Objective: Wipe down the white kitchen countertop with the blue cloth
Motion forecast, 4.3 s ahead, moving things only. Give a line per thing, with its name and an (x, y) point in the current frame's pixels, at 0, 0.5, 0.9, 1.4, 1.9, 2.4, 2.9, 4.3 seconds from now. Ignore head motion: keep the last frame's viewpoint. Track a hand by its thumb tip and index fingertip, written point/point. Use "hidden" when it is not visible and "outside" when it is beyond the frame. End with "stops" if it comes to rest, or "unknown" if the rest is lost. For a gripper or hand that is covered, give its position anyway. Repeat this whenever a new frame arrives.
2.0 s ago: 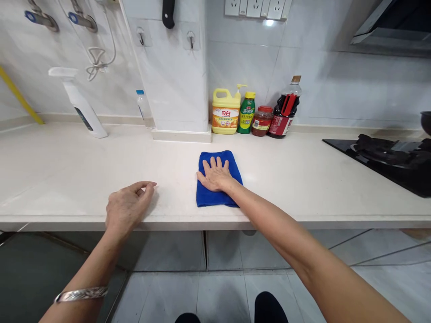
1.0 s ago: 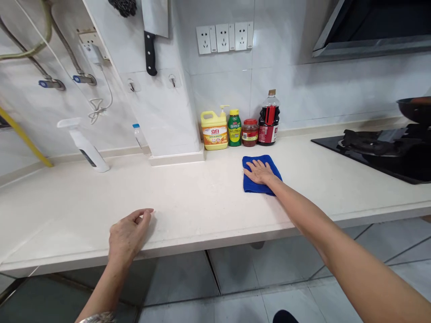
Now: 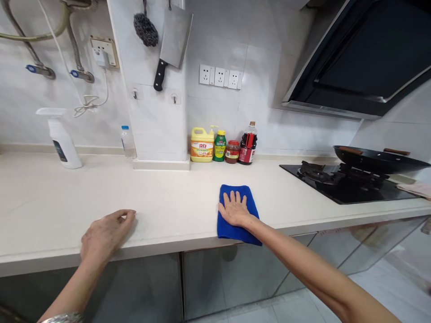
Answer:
blue cloth: (238, 213) (206, 203) (206, 193) (221, 189) (229, 191) (231, 199) (213, 210) (255, 188)
right hand: (219, 204)/(226, 194) (188, 198)/(195, 188) (190, 188)/(196, 181) (206, 184)/(210, 178) (216, 185)/(220, 180) (215, 193)/(220, 186) (193, 205)/(200, 194) (241, 182)/(243, 178)

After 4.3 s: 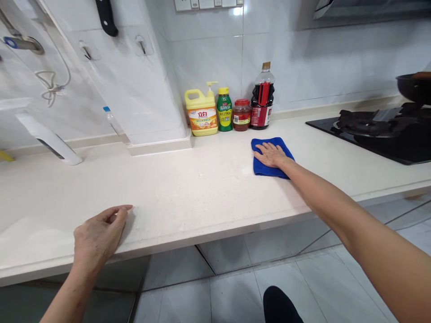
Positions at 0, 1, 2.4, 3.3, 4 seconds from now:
blue cloth: (272, 157) (285, 169) (230, 178) (232, 170) (235, 170)
right hand: (254, 152)/(257, 146) (265, 162)/(270, 155) (208, 175)/(213, 164) (213, 166)/(216, 157) (215, 166)/(220, 158)

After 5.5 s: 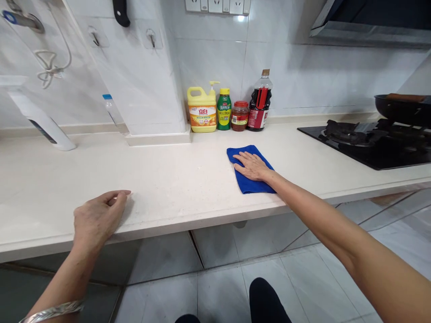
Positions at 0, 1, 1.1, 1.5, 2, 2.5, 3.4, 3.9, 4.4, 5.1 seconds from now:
blue cloth: (251, 169) (236, 163) (228, 165) (216, 175) (215, 182) (219, 183) (216, 178) (212, 170) (212, 170) (215, 183)
left hand: (122, 194)/(127, 197) (125, 196)/(128, 197) (125, 195)/(129, 198) (122, 194)/(127, 196) (128, 192)/(130, 194) (223, 175)/(222, 170) (207, 174)/(206, 165) (203, 162)/(204, 156) (202, 165)/(199, 158) (207, 180)/(203, 171)
right hand: (234, 165)/(233, 157) (216, 158)/(224, 151) (207, 161)/(216, 153) (190, 173)/(198, 162) (189, 180)/(197, 166) (207, 194)/(200, 172) (205, 185)/(202, 166) (201, 172)/(201, 156) (201, 174)/(200, 156) (205, 192)/(202, 169)

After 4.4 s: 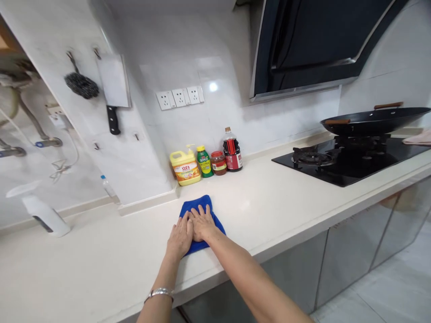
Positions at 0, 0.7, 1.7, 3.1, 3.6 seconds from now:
blue cloth: (200, 224) (203, 239) (199, 227) (198, 226) (199, 235)
left hand: (189, 222)/(188, 213) (192, 239)/(190, 228) (189, 225)/(188, 217) (190, 225)/(188, 216) (191, 234)/(190, 223)
right hand: (189, 231)/(188, 212) (192, 253)/(188, 227) unknown

